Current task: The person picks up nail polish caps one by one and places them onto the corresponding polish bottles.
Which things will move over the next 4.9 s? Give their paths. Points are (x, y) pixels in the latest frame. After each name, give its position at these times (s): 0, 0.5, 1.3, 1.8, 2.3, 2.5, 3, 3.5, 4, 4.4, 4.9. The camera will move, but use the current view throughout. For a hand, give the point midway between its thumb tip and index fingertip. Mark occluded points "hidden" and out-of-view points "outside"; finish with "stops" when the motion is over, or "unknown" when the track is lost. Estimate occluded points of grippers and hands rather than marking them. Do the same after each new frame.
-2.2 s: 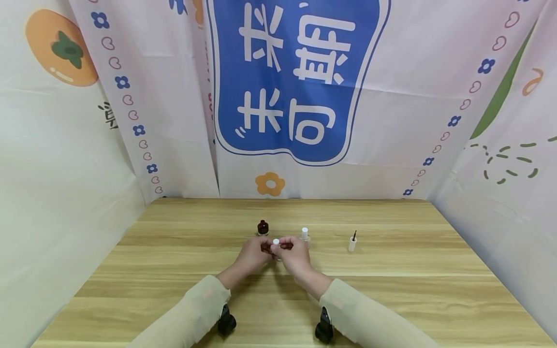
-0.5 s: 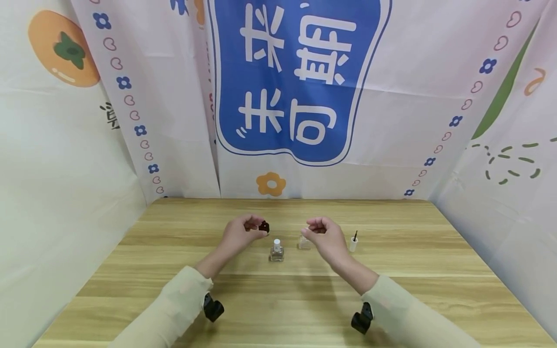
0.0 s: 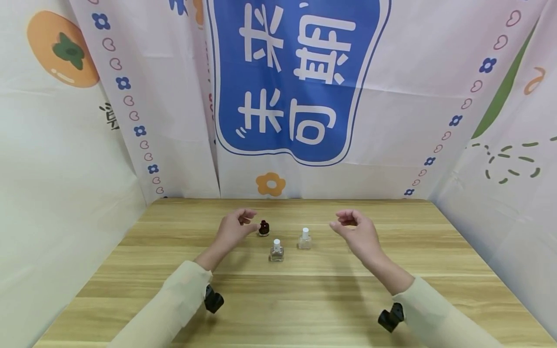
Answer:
dark red nail polish bottle: (264, 228) (264, 228) (264, 228) (264, 228) (264, 228) (264, 228) (264, 226) (263, 223) (264, 223) (267, 225) (275, 231)
white nail polish cap with red brush: (353, 245) (353, 245) (353, 244) (354, 244) (353, 243) (353, 243) (355, 240) (354, 236) (351, 233) (349, 231) (343, 232)
left hand: (251, 220) (250, 221) (257, 224) (258, 227) (257, 229) (257, 228) (258, 228) (257, 225) (258, 225) (261, 227) (268, 234)
right hand: (326, 219) (351, 220) (347, 240) (344, 245) (344, 247) (344, 247) (346, 246) (344, 240) (342, 237) (339, 236) (333, 236)

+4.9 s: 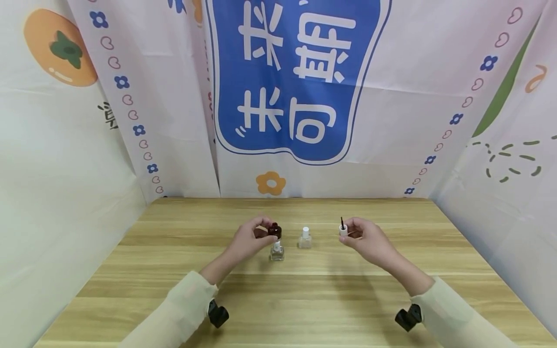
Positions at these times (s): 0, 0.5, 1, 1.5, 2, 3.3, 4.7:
dark red nail polish bottle: (275, 231) (282, 241) (289, 248) (293, 255) (296, 260) (300, 267) (303, 271)
white nail polish cap with red brush: (343, 231) (338, 233) (332, 239) (330, 245) (328, 252) (321, 255) (312, 257)
left hand: (268, 234) (276, 243) (284, 250) (289, 256) (291, 261) (294, 270) (299, 272)
right hand: (333, 235) (328, 238) (321, 243) (318, 249) (316, 256) (308, 259) (299, 260)

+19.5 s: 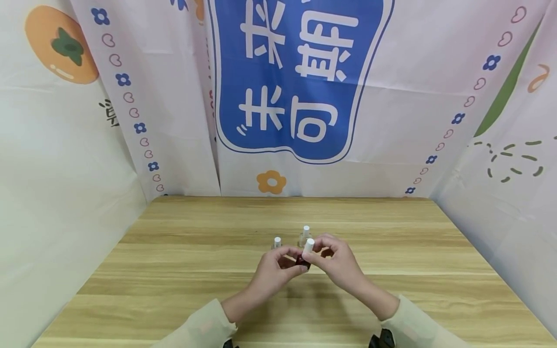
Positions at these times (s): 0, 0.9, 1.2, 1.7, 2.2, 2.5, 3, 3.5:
dark red nail polish bottle: (303, 263) (308, 256) (312, 253) (316, 250) (319, 250) (320, 251) (317, 252) (317, 255)
white nail polish cap with red brush: (308, 248) (312, 243) (315, 240) (320, 238) (323, 237) (323, 239) (320, 240) (320, 242)
left hand: (300, 262) (303, 257) (307, 254) (312, 249) (315, 249) (315, 250) (313, 252) (312, 255)
right hand: (297, 253) (303, 245) (306, 242) (310, 239) (314, 239) (313, 239) (311, 241) (311, 244)

